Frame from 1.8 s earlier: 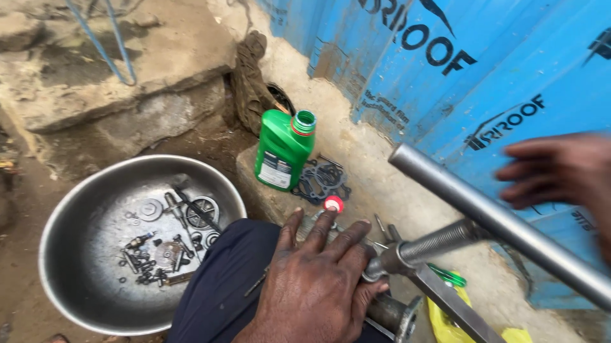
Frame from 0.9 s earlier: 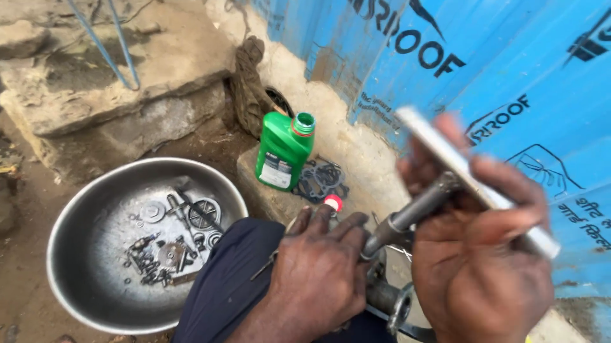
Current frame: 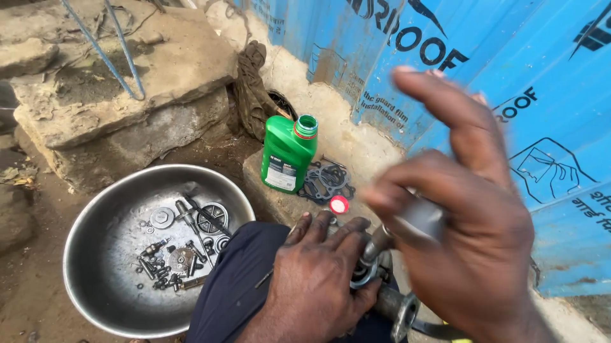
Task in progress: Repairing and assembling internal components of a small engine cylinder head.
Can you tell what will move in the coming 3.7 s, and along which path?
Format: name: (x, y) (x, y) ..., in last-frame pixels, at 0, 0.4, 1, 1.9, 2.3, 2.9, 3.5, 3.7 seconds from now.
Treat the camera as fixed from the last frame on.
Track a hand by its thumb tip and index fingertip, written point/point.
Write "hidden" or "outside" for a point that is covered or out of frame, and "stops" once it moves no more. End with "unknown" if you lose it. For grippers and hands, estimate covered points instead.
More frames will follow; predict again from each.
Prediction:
T-handle valve spring compressor: (384, 238) (393, 242) (389, 229) (386, 244) (389, 234) (400, 234) (407, 251) (400, 242)
aluminium cylinder head: (358, 272) (357, 272) (353, 271) (354, 271) (355, 275) (353, 266) (349, 256) (346, 255)
left hand: (374, 285)/(359, 232) (372, 288)/(361, 240) (368, 281)/(356, 229) (370, 285)/(360, 232) (370, 285)/(360, 227) (365, 280)/(360, 219) (357, 300)/(346, 213) (359, 297)/(346, 210)
right hand: (350, 189)/(384, 188) (451, 142)/(409, 134) (348, 264)/(324, 248) (398, 194)/(374, 188) (411, 205)/(385, 194) (426, 207)/(392, 193) (421, 228)/(393, 209) (422, 202)/(422, 201)

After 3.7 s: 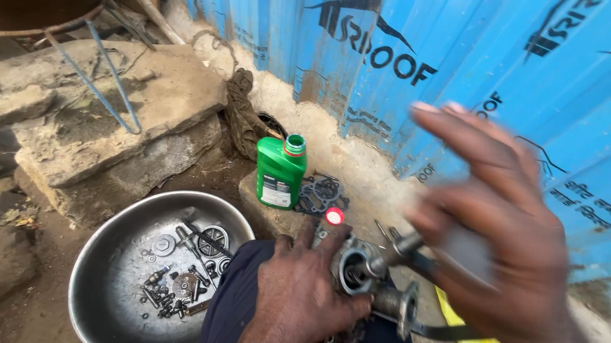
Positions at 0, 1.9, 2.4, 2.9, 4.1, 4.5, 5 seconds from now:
T-handle valve spring compressor: (399, 251) hidden outside outside hidden hidden hidden
aluminium cylinder head: (349, 269) (317, 327) (327, 335) outside (298, 277) (302, 294) (291, 305)
left hand: (366, 309)/(345, 224) outside/(337, 326) outside/(353, 328) outside/(318, 291) (278, 290)/(265, 287) (285, 309)/(273, 295) (261, 318)/(245, 311)

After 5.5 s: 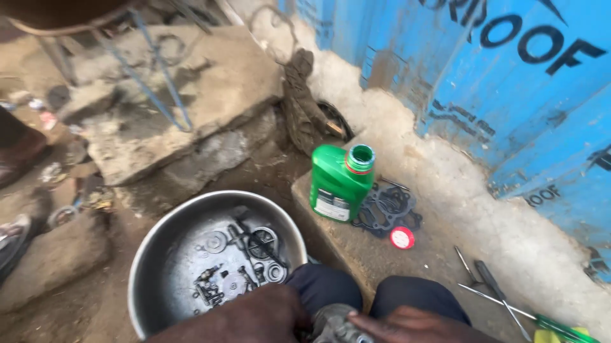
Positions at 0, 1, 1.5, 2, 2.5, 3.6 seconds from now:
aluminium cylinder head: (336, 327) (395, 300) (409, 338) (414, 325) (374, 310) (370, 311)
left hand: (300, 341)/(301, 329) outside/(372, 284) outside/(375, 255) outside/(372, 267) (365, 316)/(356, 260) (392, 305)/(353, 245)
right hand: outside/(367, 316) outside/(414, 323) unknown

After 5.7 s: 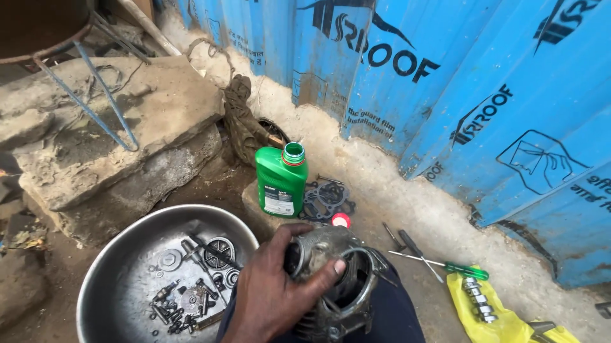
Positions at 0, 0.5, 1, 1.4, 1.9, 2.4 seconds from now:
aluminium cylinder head: (334, 279) (339, 279) (344, 274) (349, 270) stops
grey cotton rag: hidden outside (386, 231) (438, 279) (457, 319) (412, 311)
steel camshaft: (479, 299) (479, 299) (479, 299) (488, 296) (445, 289) (483, 337)
left hand: (340, 266)/(308, 227) (357, 310)/(356, 274) (416, 237)/(399, 209) (456, 263)/(440, 255) outside/(480, 320) (417, 314)/(427, 289)

